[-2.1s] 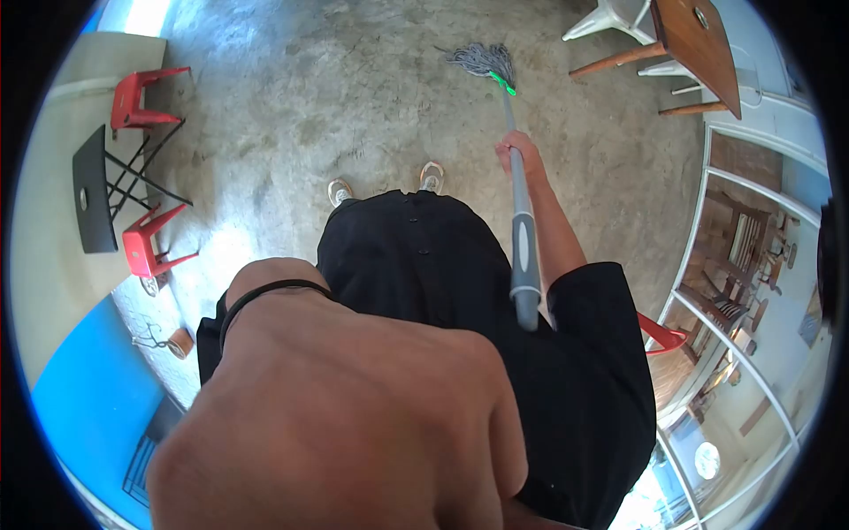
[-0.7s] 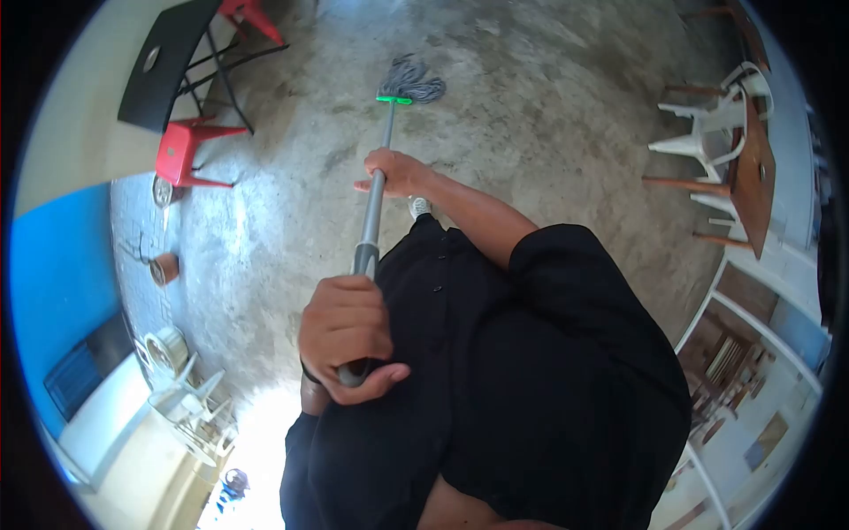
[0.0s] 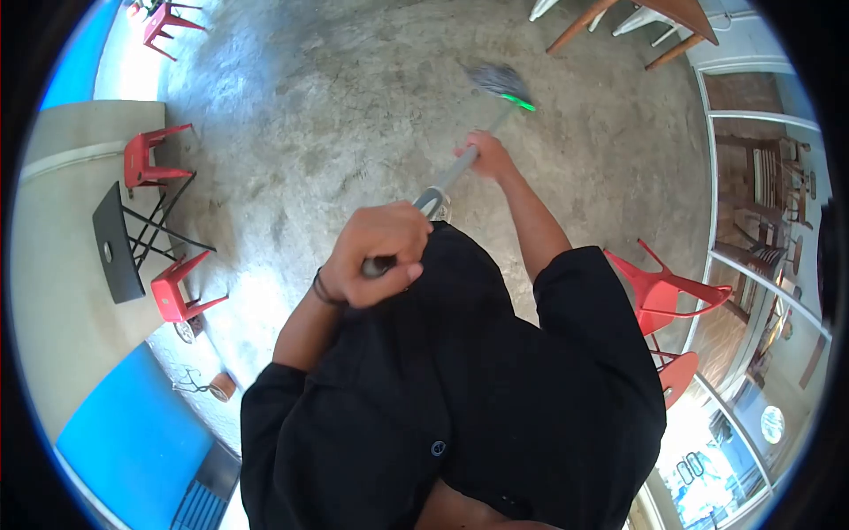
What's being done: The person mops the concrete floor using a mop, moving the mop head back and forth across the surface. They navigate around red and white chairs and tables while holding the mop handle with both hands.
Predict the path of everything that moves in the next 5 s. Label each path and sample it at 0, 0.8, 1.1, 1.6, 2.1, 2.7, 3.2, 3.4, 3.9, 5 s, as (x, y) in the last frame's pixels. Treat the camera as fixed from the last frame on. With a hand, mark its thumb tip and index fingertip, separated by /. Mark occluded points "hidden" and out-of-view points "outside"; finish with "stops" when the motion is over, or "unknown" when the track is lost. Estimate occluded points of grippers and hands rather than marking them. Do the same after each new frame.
grey string mop with green clamp: (458, 167) (280, 273) (217, 338) (181, 398) (286, 393) (482, 361) (368, 375) (280, 396) (237, 417) (524, 369)
left hand: (415, 269)/(395, 267) (221, 380)/(220, 376) (201, 429)/(205, 428) (206, 447)/(216, 438) (346, 425)/(343, 427) (469, 481)/(454, 472) (334, 467)/(327, 456) (262, 484)/(263, 471) (233, 484)/(246, 483) (501, 444)/(485, 441)
right hand: (453, 152)/(470, 152) (312, 230)/(324, 226) (242, 302)/(246, 291) (229, 525)/(206, 493) (421, 508)/outside (476, 318)/(470, 294) (382, 326)/(398, 325) (300, 353)/(309, 347) (250, 387)/(247, 380) (520, 321)/(529, 322)

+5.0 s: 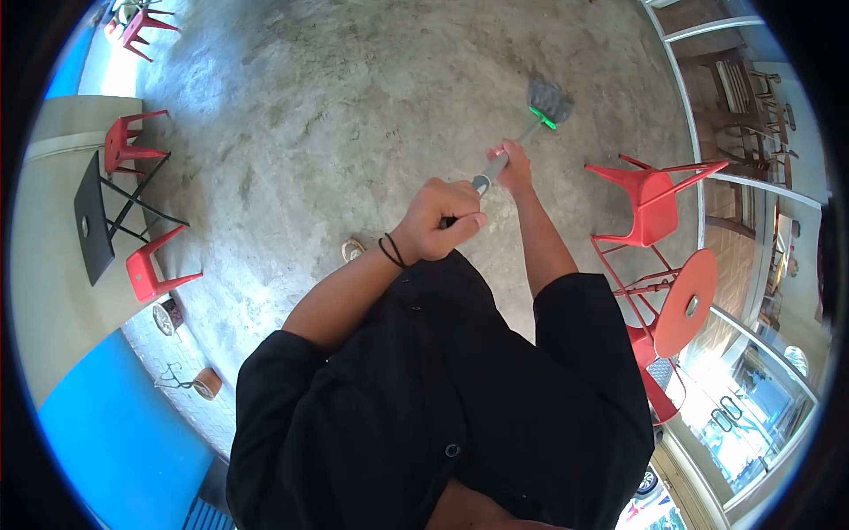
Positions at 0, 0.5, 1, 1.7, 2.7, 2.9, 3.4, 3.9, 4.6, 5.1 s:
grey string mop with green clamp: (495, 167) (272, 239) (197, 361) (323, 320) (298, 359) (259, 404) (274, 446) (444, 375) (370, 418) (294, 472)
left hand: (476, 222)/(450, 229) (206, 345)/(214, 345) (199, 436)/(203, 436) (332, 458)/(327, 448) (298, 467)/(286, 463) (288, 494)/(276, 491) (302, 527)/(301, 517) (428, 474)/(419, 469) (360, 508)/(347, 500) outside
right hand: (485, 154)/(497, 156) (301, 203)/(306, 199) (212, 336)/(215, 325) (323, 277)/(333, 265) (306, 301)/(316, 298) (262, 361)/(268, 353) (276, 410)/(282, 400) (434, 318)/(449, 314) (371, 357)/(384, 358) (293, 437)/(297, 429)

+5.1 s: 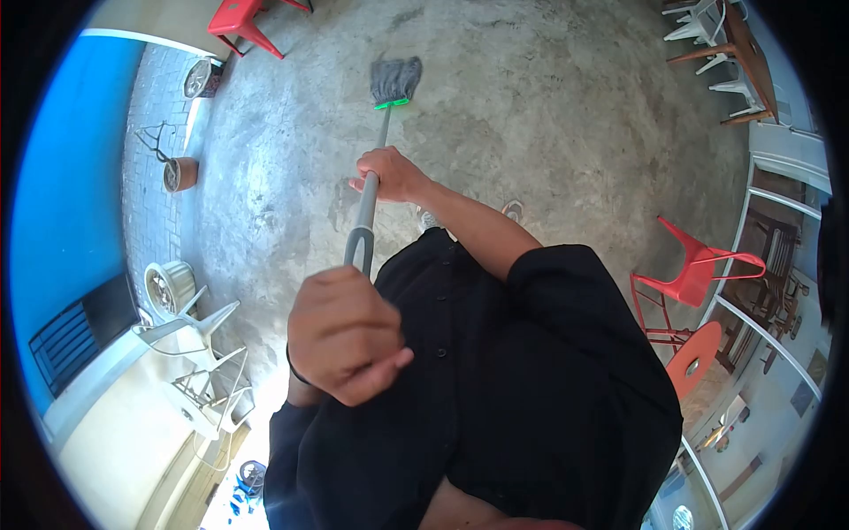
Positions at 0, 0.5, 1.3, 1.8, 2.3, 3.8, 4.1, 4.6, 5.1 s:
grey string mop with green clamp: (367, 199) (512, 214) (642, 294) (446, 257) (340, 312) (430, 339) (333, 374) (400, 401) (562, 391)
left hand: (412, 354)/(378, 343) (525, 366)/(508, 345) (651, 362)/(645, 351) (446, 399)/(433, 394) (365, 443)/(353, 438) (416, 455)/(406, 452) (352, 473)/(343, 471) (410, 504)/(404, 499) (532, 466)/(526, 461)
right hand: (353, 187)/(371, 180) (481, 188)/(487, 181) (613, 262)/(619, 266) (430, 218)/(442, 210) (339, 272)/(344, 259) (430, 282)/(432, 276) (337, 324)/(336, 317) (392, 340)/(399, 332) (554, 343)/(564, 341)

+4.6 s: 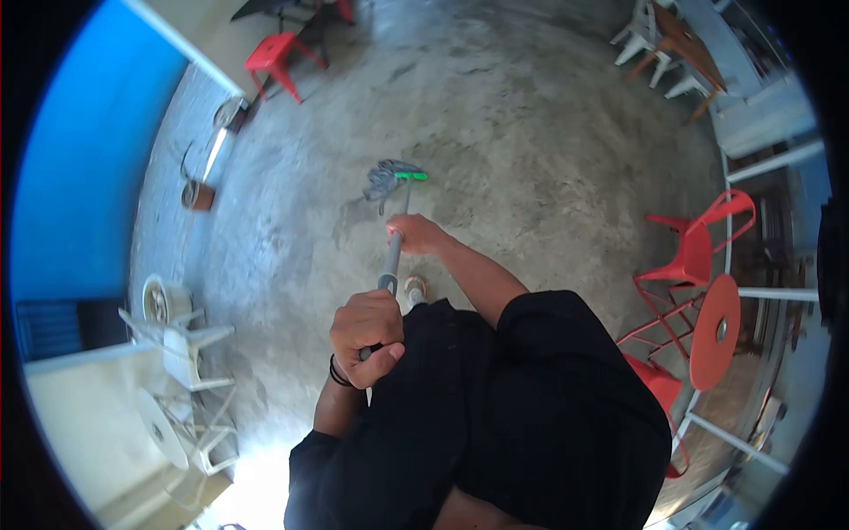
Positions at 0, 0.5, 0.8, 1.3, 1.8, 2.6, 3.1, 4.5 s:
grey string mop with green clamp: (394, 250) (585, 291) (556, 303) (350, 268) (297, 317) (537, 376) (424, 366) (496, 417)
left hand: (398, 351)/(389, 347) (583, 347)/(571, 343) (538, 349)/(525, 344) (292, 341)/(283, 343) (272, 410)/(270, 407) (512, 451)/(498, 444) (367, 444)/(352, 437) (465, 510)/(449, 500)
right hand: (389, 246)/(396, 236) (564, 276)/(573, 273) (542, 289)/(549, 289) (368, 252)/(377, 249) (314, 302)/(319, 292) (527, 342)/(537, 343) (437, 331)/(443, 333) (493, 380)/(497, 372)

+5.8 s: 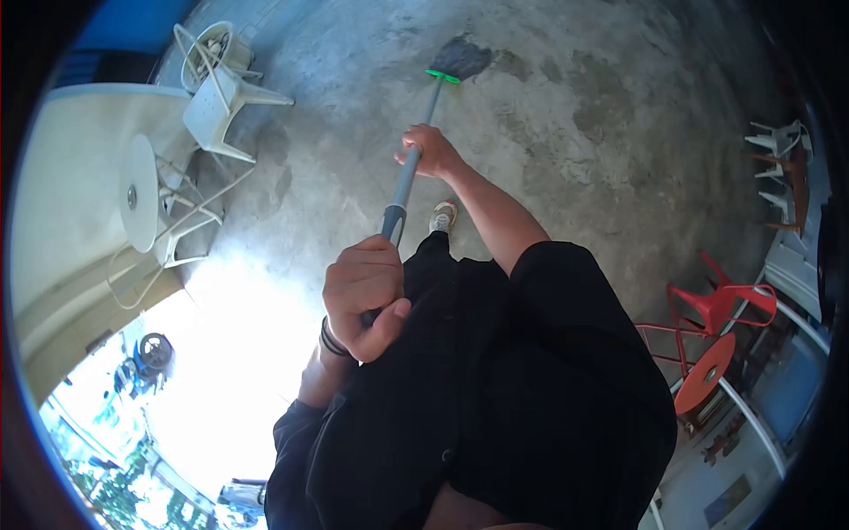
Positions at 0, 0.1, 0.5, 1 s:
grey string mop with green clamp: (407, 175) (378, 185) (455, 233) (627, 336)
left hand: (404, 306)/(383, 305) (371, 322)/(354, 320) (463, 418)/(432, 393) (630, 408)/(619, 398)
right hand: (398, 157)/(414, 151) (372, 171)/(388, 163) (432, 197)/(445, 195) (604, 296)/(612, 300)

